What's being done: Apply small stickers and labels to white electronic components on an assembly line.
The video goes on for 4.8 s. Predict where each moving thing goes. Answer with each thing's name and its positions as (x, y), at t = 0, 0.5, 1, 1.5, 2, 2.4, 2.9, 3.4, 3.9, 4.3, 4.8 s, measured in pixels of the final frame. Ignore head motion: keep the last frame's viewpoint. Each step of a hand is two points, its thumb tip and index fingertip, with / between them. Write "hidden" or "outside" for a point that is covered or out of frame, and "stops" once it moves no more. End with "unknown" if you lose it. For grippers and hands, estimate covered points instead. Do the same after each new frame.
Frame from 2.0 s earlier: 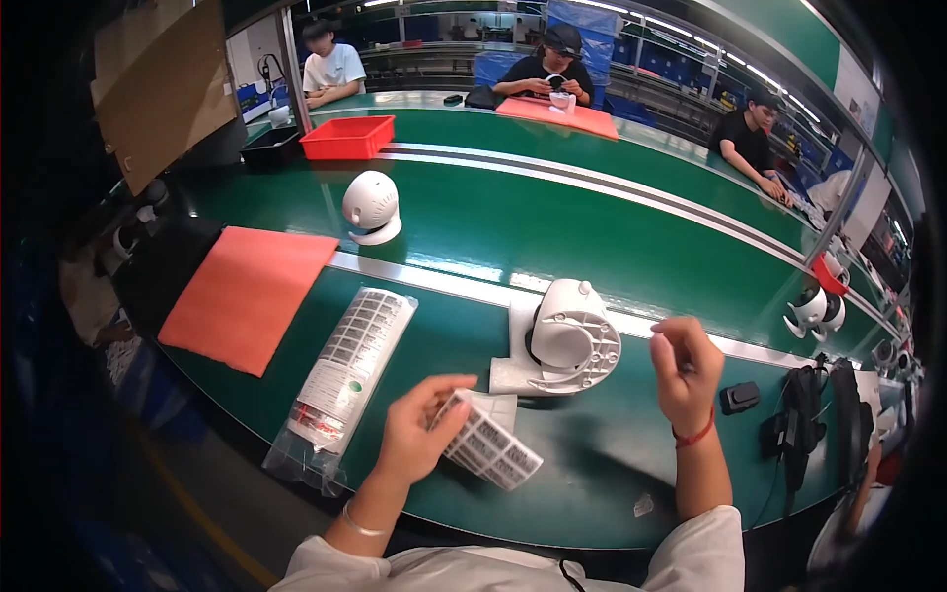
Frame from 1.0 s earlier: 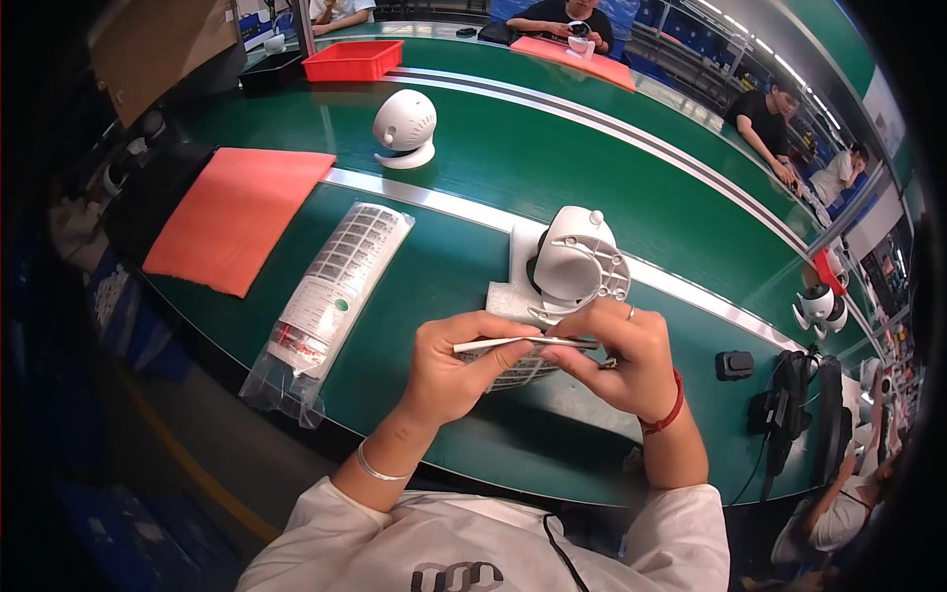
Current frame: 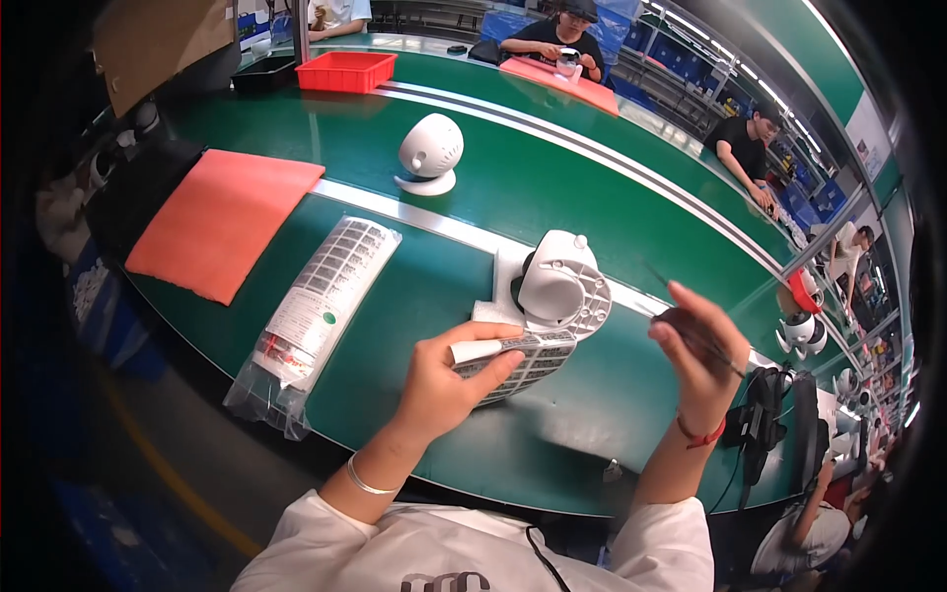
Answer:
sheet of printed labels: (518, 360) (517, 338) (489, 386) (458, 422) (456, 420) (459, 421) (462, 422) (447, 427) (444, 424) stops
black tweezers: (703, 337) (625, 383) (623, 363) (582, 389) (576, 379) (603, 357) (576, 373) (597, 277) (658, 251) (648, 259) (609, 259)
white round device with crescent base: (564, 284) (564, 284) (564, 284) (564, 284) (564, 284) (564, 284) (564, 284) (557, 275) (653, 209) (675, 234) (684, 243)
white round device with crescent base: (431, 152) (431, 152) (431, 152) (431, 152) (431, 152) (431, 152) (431, 152) (431, 152) (431, 152) (431, 152) (581, 187)
small printed sticker: hidden (554, 317) (576, 323) (551, 337) (543, 335) (545, 336) (545, 336) hidden hidden hidden hidden
left hand: (516, 358)/(516, 333) (520, 343)/(516, 311) (494, 400)/(496, 363) (461, 434)/(461, 405) (460, 433)/(459, 404) unknown
right hand: (651, 335)/(669, 291) (594, 388)/(608, 362) (627, 382)/(627, 373) (588, 395)/(575, 375) (578, 382)/(569, 366) (587, 356)/(586, 347) (571, 369)/(567, 357) (612, 296)/(610, 272) (653, 258)/(667, 255) (649, 262)/(657, 259) (613, 265)/(614, 247)

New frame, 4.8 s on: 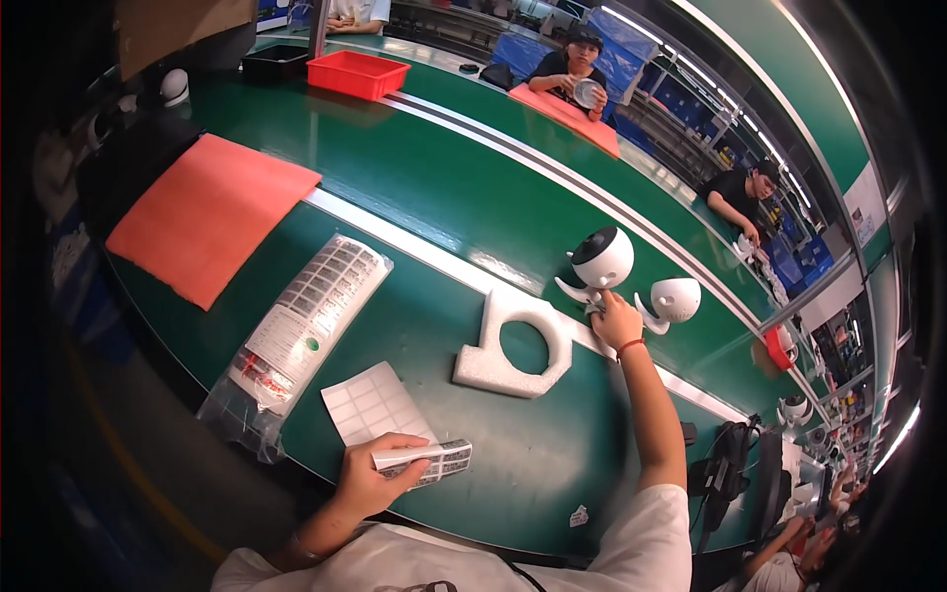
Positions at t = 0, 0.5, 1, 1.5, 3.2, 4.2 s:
sheet of printed labels: (423, 457) (427, 461) (428, 456) (433, 450) (476, 455) (476, 475)
black tweezers: (595, 308) hidden hidden hidden (589, 478) (579, 491)
white round device with crescent base: (599, 263) (616, 274) (536, 394) (504, 392) (553, 349) (553, 349)
left hand: (426, 463)/(421, 443) (430, 466)/(427, 447) (431, 464)/(427, 444) (440, 463)/(437, 444) (476, 455)/(470, 446) (484, 473)/(486, 462)
right hand: (598, 314)/(601, 296) (604, 302)/(611, 295) (613, 340)/(620, 330) (575, 364)/(587, 341) (523, 468)/(533, 443) (534, 483)/(532, 479)

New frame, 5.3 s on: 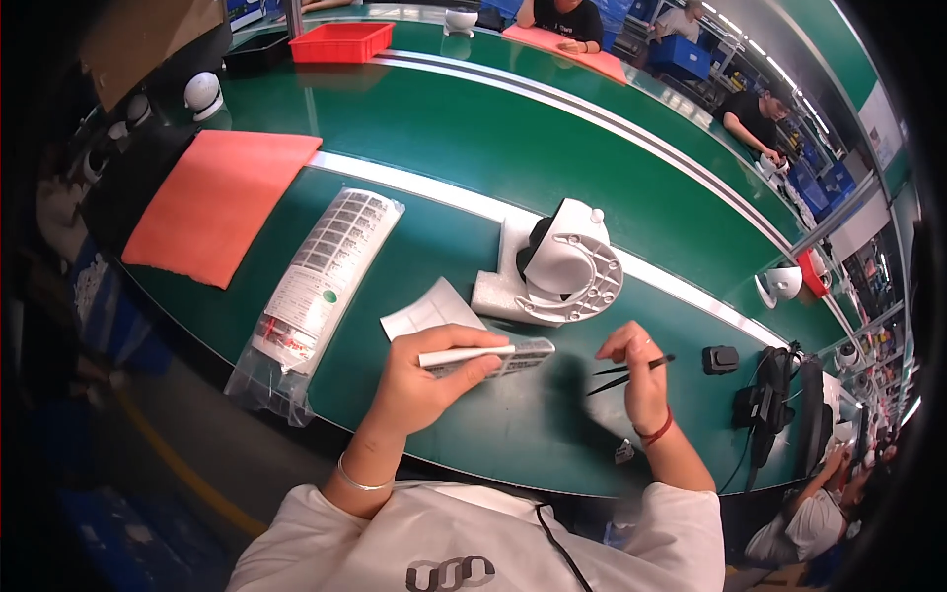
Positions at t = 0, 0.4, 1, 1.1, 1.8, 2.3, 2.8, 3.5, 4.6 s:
sheet of printed labels: (488, 355) (491, 338) (499, 365) (501, 367) (479, 374) (482, 381) (473, 400) (475, 401) (457, 414)
black tweezers: (629, 371) (621, 404) (630, 407) (631, 405) (600, 409) (598, 398) (577, 378) (577, 359) (709, 315)
small printed sticker: hidden hidden (546, 358) (547, 362) (510, 366) (526, 368) (551, 318) (539, 310) hidden
left hand: (495, 363)/(499, 344) (498, 345)/(502, 323) (508, 372)/(513, 333) (506, 374)/(514, 332) (482, 381)/(480, 335) (484, 391)/(487, 341) (475, 409)/(476, 364) (476, 410)/(478, 370) (470, 432)/(469, 403)
right hand: (629, 337)/(601, 360) (595, 414)/(602, 396) (599, 400)/(600, 380) (599, 398)/(600, 378) (582, 403)/(578, 395) (581, 395)/(569, 382) (574, 376)/(567, 356) (571, 353)/(565, 337) (680, 308)/(674, 297)

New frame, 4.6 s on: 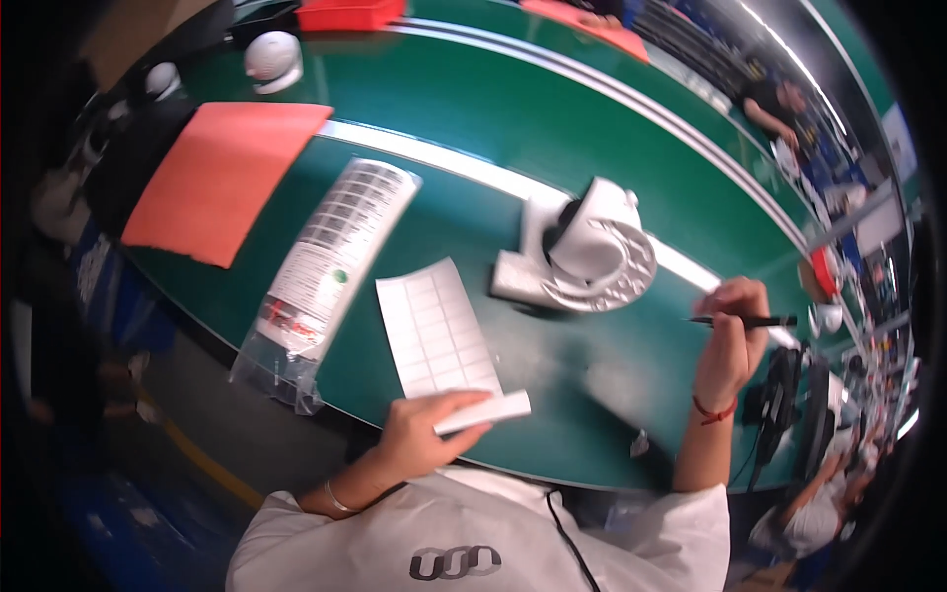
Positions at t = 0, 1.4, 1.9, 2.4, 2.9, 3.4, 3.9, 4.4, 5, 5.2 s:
sheet of printed labels: (473, 406) (458, 385) (457, 382) (457, 380) (453, 383) (455, 382) (450, 381) (444, 382) (449, 381) (451, 380)
black tweezers: (743, 321) (645, 207) (656, 212) (664, 217) (657, 224) (663, 232) (667, 235) (677, 233) (684, 237) (676, 232)
white round device with crescent base: (598, 247) (680, 189) (698, 199) (800, 288) stops
left hand: (487, 425)/(487, 395) (496, 415)/(492, 391) (496, 413)/(493, 396) (491, 412)/(490, 394) (486, 414)/(487, 396) (482, 413)/(481, 397) (474, 412)/(474, 398) stops
right hand: (714, 310)/(710, 298) (653, 216)/(654, 204) (662, 221)/(668, 219) (668, 228)/(674, 231) (670, 233)/(668, 236) (679, 239)/(677, 242) (681, 240)/(674, 244) (688, 243)/(679, 246) (696, 247)/(687, 250) (689, 242)/(680, 245)

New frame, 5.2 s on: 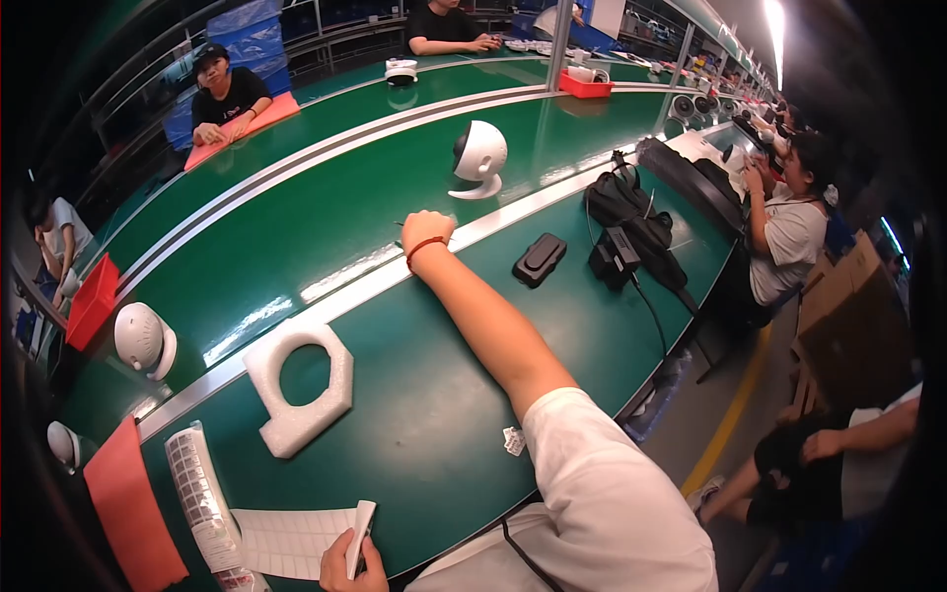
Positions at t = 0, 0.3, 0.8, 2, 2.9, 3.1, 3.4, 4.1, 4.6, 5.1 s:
sheet of printed labels: (329, 536) (329, 533) (330, 539) (341, 529) (322, 531) (323, 537) (303, 541) (313, 518) (306, 505) (315, 506)
black tweezers: (401, 229) (401, 226) (389, 237) hidden (336, 327) (328, 335) (359, 536) (384, 446) (361, 471) (371, 486)
white round device with crescent base: (144, 339) (144, 339) (144, 339) (201, 292) (299, 368) (288, 383) stops
left hand: (366, 537)/(355, 534) (366, 537)/(352, 534) (367, 540)/(352, 536) (380, 534)/(361, 529) (361, 541)/(337, 529) (331, 545)/(327, 537) (300, 541)/(299, 521) (302, 528)/(291, 523) (301, 511)/(265, 495) (317, 509)/(262, 490)
right hand: (417, 225)/(416, 233) (418, 227)/(417, 235) (407, 234)/(408, 240) (231, 326)/(225, 314) (334, 361)/(333, 335) (319, 371)/(305, 324) (343, 533)/(292, 521) (387, 424)/(352, 414) (353, 493)/(312, 459) (337, 480)/(317, 488)

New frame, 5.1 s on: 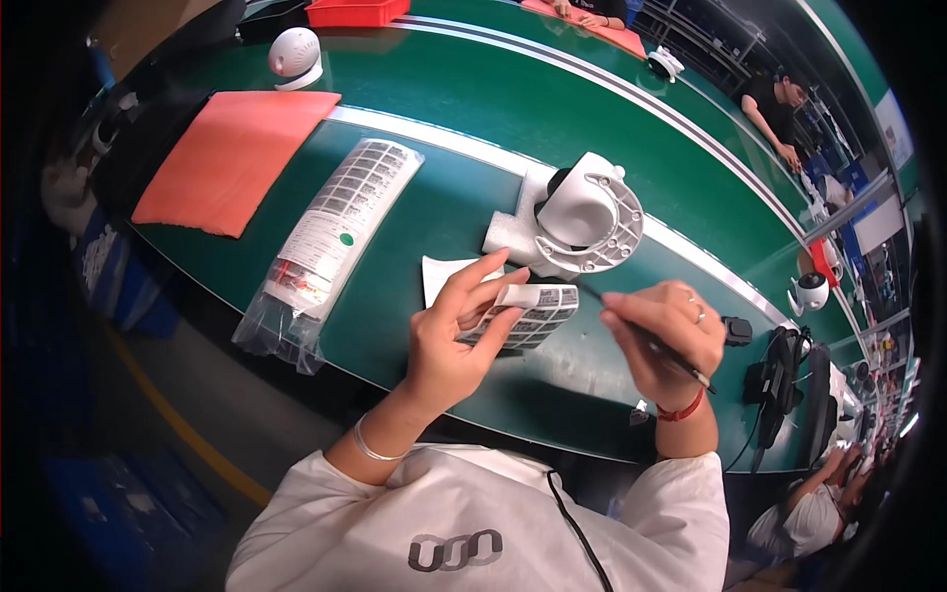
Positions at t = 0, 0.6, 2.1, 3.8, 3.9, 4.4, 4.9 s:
sheet of printed labels: (525, 311) (494, 362) (494, 363) (465, 359) (470, 355) (464, 353) (462, 354)
black tweezers: (651, 339) (598, 327) (575, 315) (637, 182) (638, 170) (437, 142) (446, 117)
white round device with crescent base: (589, 213) (589, 213) (589, 213) (656, 150) (666, 149) (616, 107) (616, 107)
white round device with crescent base: (294, 58) (294, 58) (294, 58) (294, 58) (294, 58) (294, 58) (402, 45)
left hand: (514, 314)/(500, 255) (475, 363)/(465, 317) (477, 369)/(469, 329) (459, 371)/(446, 346) (462, 376)/(445, 350) (462, 382)/(443, 350) (461, 384)/(443, 357)
right hand: (606, 312)/(616, 302) (589, 304)/(592, 296) (568, 293)/(573, 292) (631, 181)/(648, 184) (624, 174)/(636, 163) (440, 145)/(430, 117) (450, 120)/(457, 112)

